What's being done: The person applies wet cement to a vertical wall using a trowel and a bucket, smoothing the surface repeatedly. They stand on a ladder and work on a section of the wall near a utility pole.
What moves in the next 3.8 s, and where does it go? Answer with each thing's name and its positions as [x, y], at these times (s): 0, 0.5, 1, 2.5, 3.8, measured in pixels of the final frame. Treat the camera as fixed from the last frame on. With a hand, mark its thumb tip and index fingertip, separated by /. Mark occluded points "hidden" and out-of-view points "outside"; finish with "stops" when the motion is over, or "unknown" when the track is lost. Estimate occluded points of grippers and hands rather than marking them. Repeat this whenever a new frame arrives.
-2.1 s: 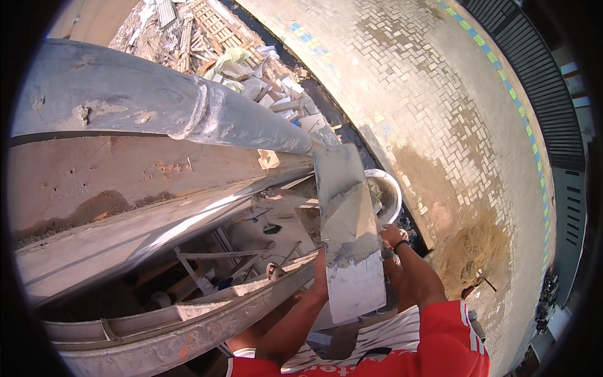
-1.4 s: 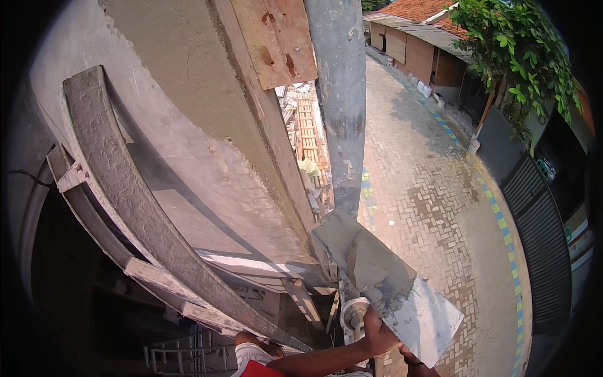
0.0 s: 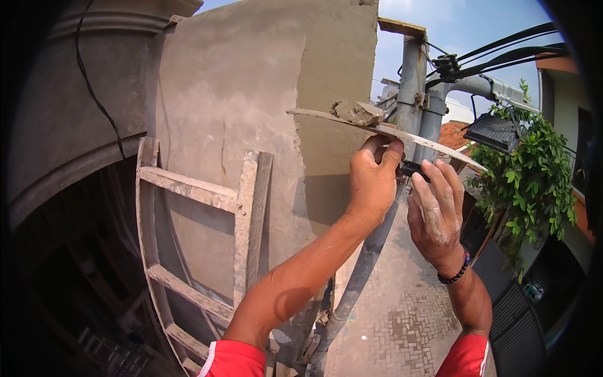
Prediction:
large rectangular metal plastering trowel: [391, 134] [387, 48] [377, 37] [395, 46] [413, 47]
left hand: [399, 140]/[401, 141] [386, 42]/[393, 62] [363, 92]/[322, 62] [373, 120]/[377, 89] [374, 119]/[377, 91]
right hand: [419, 198]/[417, 177] [387, 68]/[397, 52] [378, 33]/[395, 30] [390, 28]/[405, 35] [409, 36]/[428, 43]

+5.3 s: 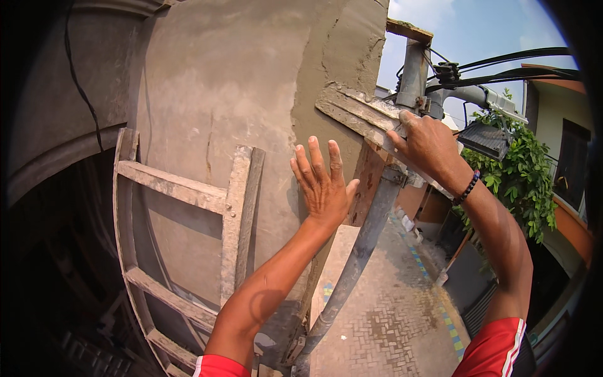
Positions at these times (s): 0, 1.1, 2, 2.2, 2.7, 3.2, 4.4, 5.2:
large rectangular metal plastering trowel: [388, 135] [397, 34] [420, 60] [408, 41] [377, 112] [389, 150] [353, 236] [352, 239]
left hand: [354, 181]/[330, 142] [354, 193]/[326, 151] [356, 194]/[330, 150] unknown
right hand: [394, 134]/[411, 129] [396, 27]/[414, 30] [427, 52]/[441, 64] [409, 24]/[421, 36] [383, 100]/[396, 99] [402, 140]/[411, 153] [355, 244]/[369, 234] [357, 252]/[367, 240]

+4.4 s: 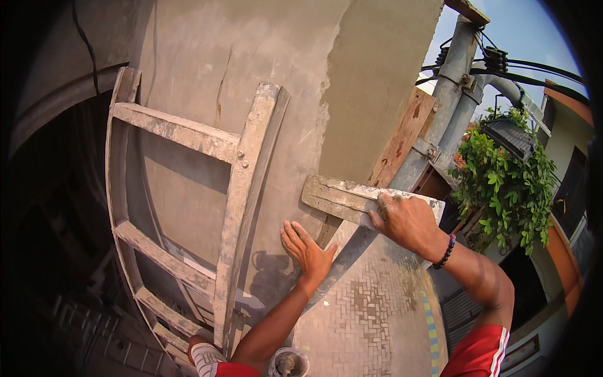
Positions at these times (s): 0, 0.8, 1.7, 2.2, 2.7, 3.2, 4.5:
large rectangular metal plastering trowel: [373, 205] [367, 209] [393, 179] [382, 223] [385, 157] [455, 176] [470, 141]
right hand: [374, 216]/[389, 206] [372, 223]/[384, 213] [399, 196]/[413, 183] [396, 249]/[406, 233] [394, 173]/[405, 160] [451, 200]/[463, 189] [477, 147]/[485, 145]

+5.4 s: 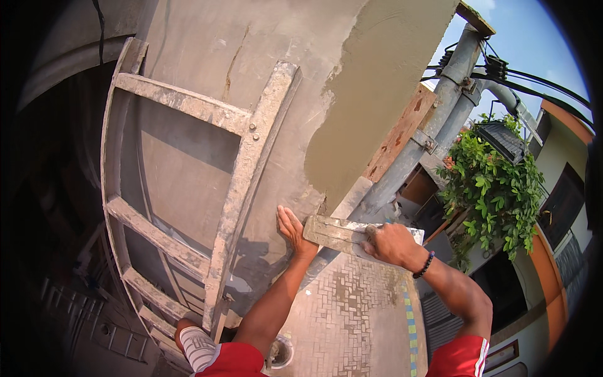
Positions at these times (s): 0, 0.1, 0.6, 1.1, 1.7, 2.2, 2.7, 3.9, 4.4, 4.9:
large rectangular metal plastering trowel: [362, 238] [367, 226] [419, 87] [364, 229] [425, 71] [355, 215] [446, 81] [349, 224] [355, 221] [419, 218]
left hand: [322, 224]/[285, 208] [322, 224]/[286, 208] [320, 228]/[285, 208] [319, 225]/[286, 209] [321, 228]/[286, 208] [319, 235]/[281, 215] [316, 238]/[281, 216] [311, 243]/[274, 225] stops
right hand: [367, 242]/[375, 231] [383, 229]/[389, 218] [430, 85]/[437, 83] [370, 227]/[378, 216] [435, 61]/[439, 64] [357, 220]/[363, 214] [451, 71]/[453, 74] [353, 241]/[352, 230] [355, 235]/[352, 225] [419, 231]/[423, 224]

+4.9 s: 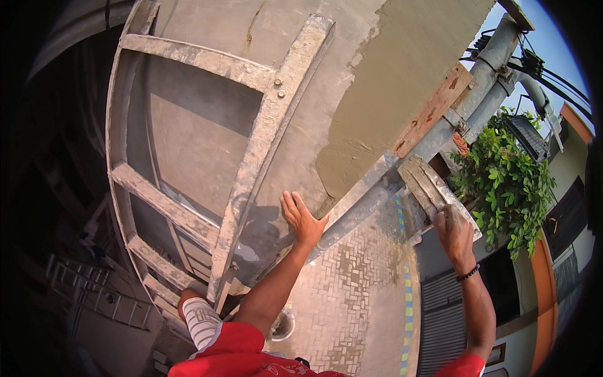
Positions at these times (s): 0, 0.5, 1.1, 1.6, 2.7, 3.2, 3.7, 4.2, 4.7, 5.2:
large rectangular metal plastering trowel: [439, 200] [377, 159] [360, 206] [369, 169] [351, 207] [395, 162] [436, 78] [353, 216] [497, 58] [369, 181]
left hand: [326, 214]/[291, 192] [322, 220]/[287, 196] [311, 243]/[278, 220] [315, 229]/[286, 207] [308, 236]/[280, 212] [318, 227]/[288, 203] [322, 217]/[291, 194] [312, 243]/[285, 216] [315, 257]/[294, 230] [304, 261]/[283, 234]
right hand: [438, 214]/[443, 206] [380, 172]/[385, 156] [368, 221]/[371, 204] [371, 187]/[373, 160] [355, 217]/[351, 197] [413, 175]/[415, 154] [444, 77]/[446, 68] [355, 221]/[351, 203] [495, 44]/[494, 36] [370, 188]/[368, 173]

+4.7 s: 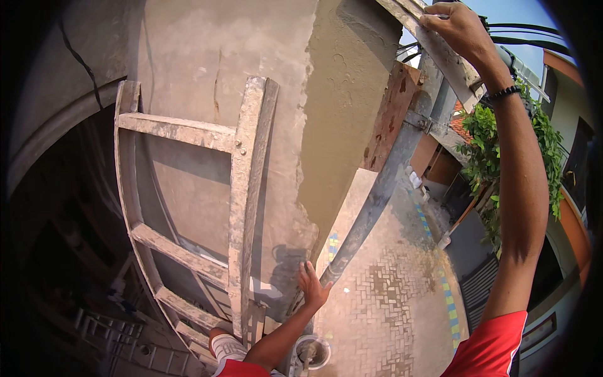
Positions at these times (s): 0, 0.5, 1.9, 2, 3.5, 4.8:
large rectangular metal plastering trowel: [435, 40] [354, 203] [365, 187] [365, 185] [448, 119] [370, 109]
left hand: [331, 283]/[306, 262] [320, 289]/[296, 267] [245, 252]/[210, 235] [245, 252]/[210, 235] [249, 254]/[219, 238] [244, 251]/[212, 238]
right hand: [426, 26]/[426, 18] [355, 209]/[352, 195] [383, 187]/[359, 176] [384, 184]/[360, 174] [467, 137]/[469, 116] [375, 107]/[379, 105]

